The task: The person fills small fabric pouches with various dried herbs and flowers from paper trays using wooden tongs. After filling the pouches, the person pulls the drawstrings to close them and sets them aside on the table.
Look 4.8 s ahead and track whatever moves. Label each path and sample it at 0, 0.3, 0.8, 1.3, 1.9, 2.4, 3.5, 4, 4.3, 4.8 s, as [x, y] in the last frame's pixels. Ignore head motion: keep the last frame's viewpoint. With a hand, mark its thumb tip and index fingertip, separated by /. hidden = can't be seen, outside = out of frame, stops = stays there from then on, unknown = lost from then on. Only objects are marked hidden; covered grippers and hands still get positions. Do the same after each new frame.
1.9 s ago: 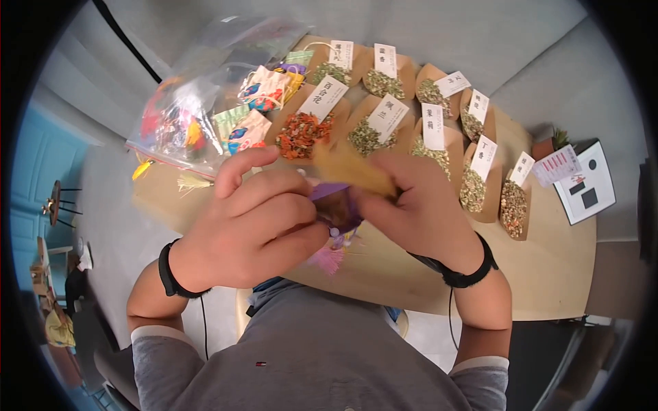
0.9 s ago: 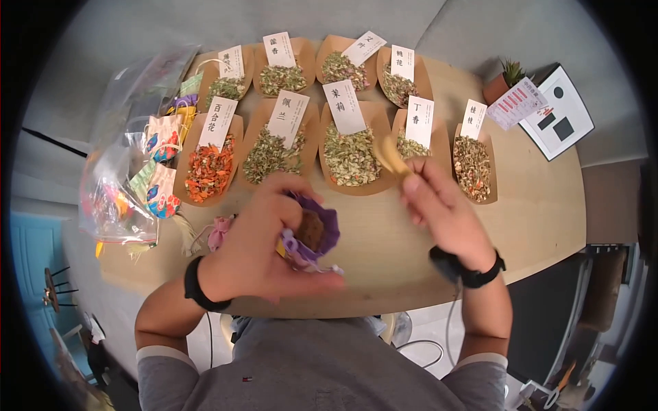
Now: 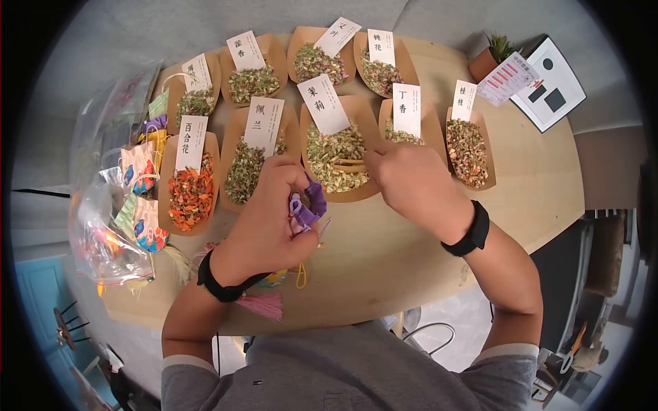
purple drawstring fabric pouch: [306, 206] [307, 205] [305, 198] [302, 198] [306, 198] [303, 194] [306, 196] [306, 196] [302, 192] [300, 190]
wooden tongs: [357, 165] [368, 157] [327, 186] [347, 175] [366, 176] [369, 172] [360, 157] [359, 163] [373, 153] [363, 151]
left hand: [306, 224]/[303, 191] [309, 224]/[308, 175] [313, 220]/[301, 154] [302, 220]/[300, 159] [310, 221]/[303, 159] [315, 220]/[299, 149] [313, 216]/[303, 163] [314, 217]/[305, 165] [310, 213]/[297, 158] [308, 211]/[292, 154]
right hand: [386, 173]/[380, 170] [397, 166]/[396, 160] [377, 182]/[365, 171] [385, 181]/[381, 170] [388, 183]/[393, 177] [400, 174]/[396, 170] [384, 160]/[389, 160] [378, 166]/[381, 162] [404, 160]/[401, 150] [403, 157]/[402, 147]

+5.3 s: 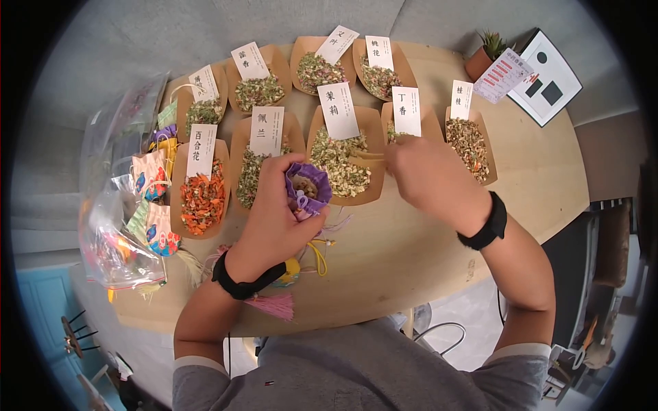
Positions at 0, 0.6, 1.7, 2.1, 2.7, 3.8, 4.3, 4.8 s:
wooden tongs: [372, 159] [354, 175] [365, 167] [366, 165] [364, 167] [364, 165] [365, 165] [332, 180]
right hand: [406, 170]/[405, 172] [384, 179]/[382, 180] [406, 167]/[404, 160] [397, 176]/[397, 172] [397, 172]/[390, 167] [392, 168]/[394, 170] [392, 169]/[385, 164] [383, 174]/[375, 168]

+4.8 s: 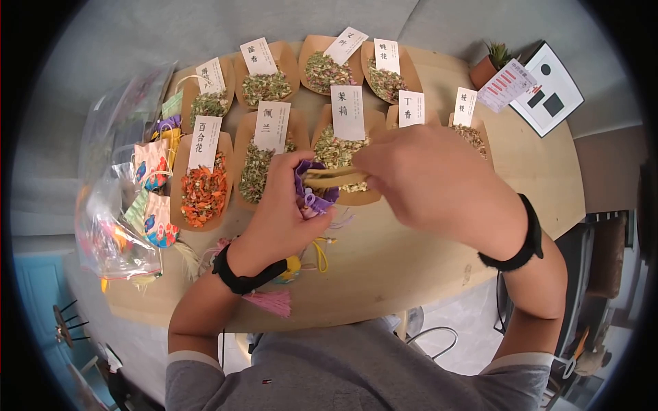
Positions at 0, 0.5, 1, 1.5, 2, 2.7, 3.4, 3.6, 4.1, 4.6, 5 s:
wooden tongs: [340, 177] [353, 174] [366, 165] [360, 173] [378, 157] [369, 161] [366, 186] [364, 182] [382, 158] [354, 166] [354, 187]
right hand: [390, 174]/[382, 168] [382, 186]/[380, 183] [394, 170]/[394, 172] [391, 178]/[384, 173] [419, 162]/[409, 155] [411, 172]/[399, 159] [396, 190]/[389, 185] [393, 187]/[386, 183] [417, 162]/[406, 153] [408, 168]/[394, 155] [388, 198]/[382, 191]

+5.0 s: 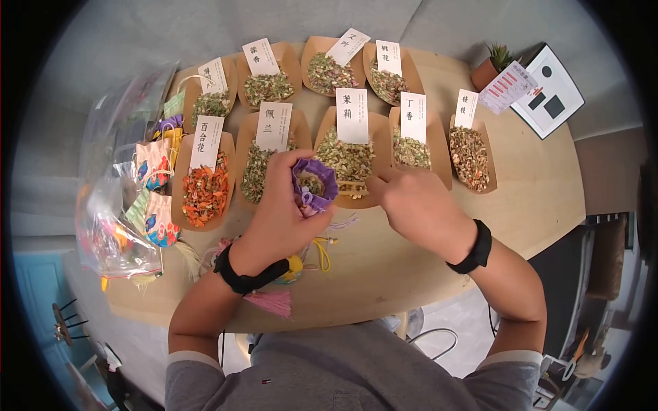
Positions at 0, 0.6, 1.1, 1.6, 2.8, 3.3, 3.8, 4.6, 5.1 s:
wooden tongs: [356, 188] [366, 176] [363, 181] [382, 152] [375, 168] [360, 181] [378, 168] [360, 188] [365, 178]
right hand: [390, 199]/[384, 192] [395, 181]/[395, 178] [396, 184]/[388, 180] [415, 159]/[405, 148] [404, 176]/[401, 173] [394, 188]/[387, 182] [415, 174]/[398, 164] [396, 193]/[392, 188] [399, 180]/[392, 174]

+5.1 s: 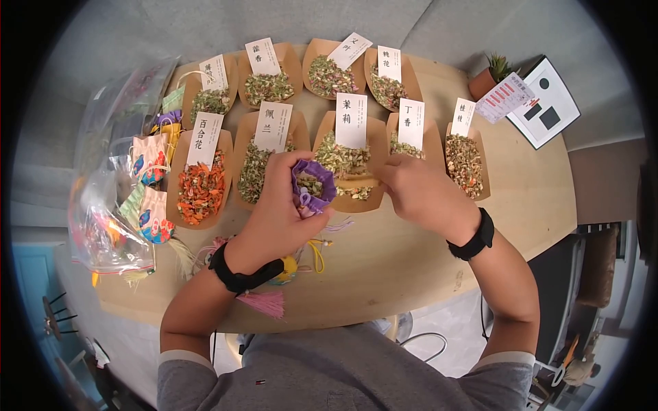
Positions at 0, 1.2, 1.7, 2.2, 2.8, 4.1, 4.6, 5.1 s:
wooden tongs: [362, 182] [360, 154] [365, 164] [360, 179] [380, 164] [363, 192] [363, 187] [348, 174]
right hand: [396, 185]/[388, 179] [410, 162]/[401, 155] [399, 163]/[396, 162] [392, 180]/[385, 177] [422, 173]/[405, 159] [396, 197]/[390, 189] [396, 196]/[390, 189] [409, 182]/[394, 167]

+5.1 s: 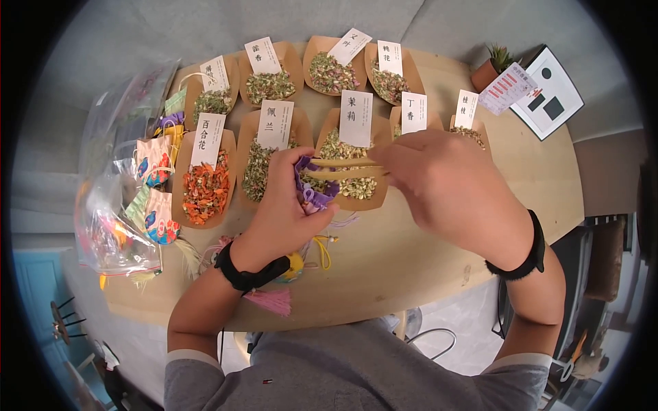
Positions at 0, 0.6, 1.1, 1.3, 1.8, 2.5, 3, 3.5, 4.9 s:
wooden tongs: [350, 167] [373, 165] [360, 179] [359, 179] [387, 156] [358, 180] [365, 178] [375, 171] [365, 185]
right hand: [411, 174]/[396, 159] [409, 177]/[406, 173] [395, 185]/[388, 178] [392, 186]/[384, 179] [430, 169]/[411, 154] [391, 189]/[386, 184] [396, 181]/[391, 176] [413, 177]/[401, 169] [395, 187]/[391, 183]

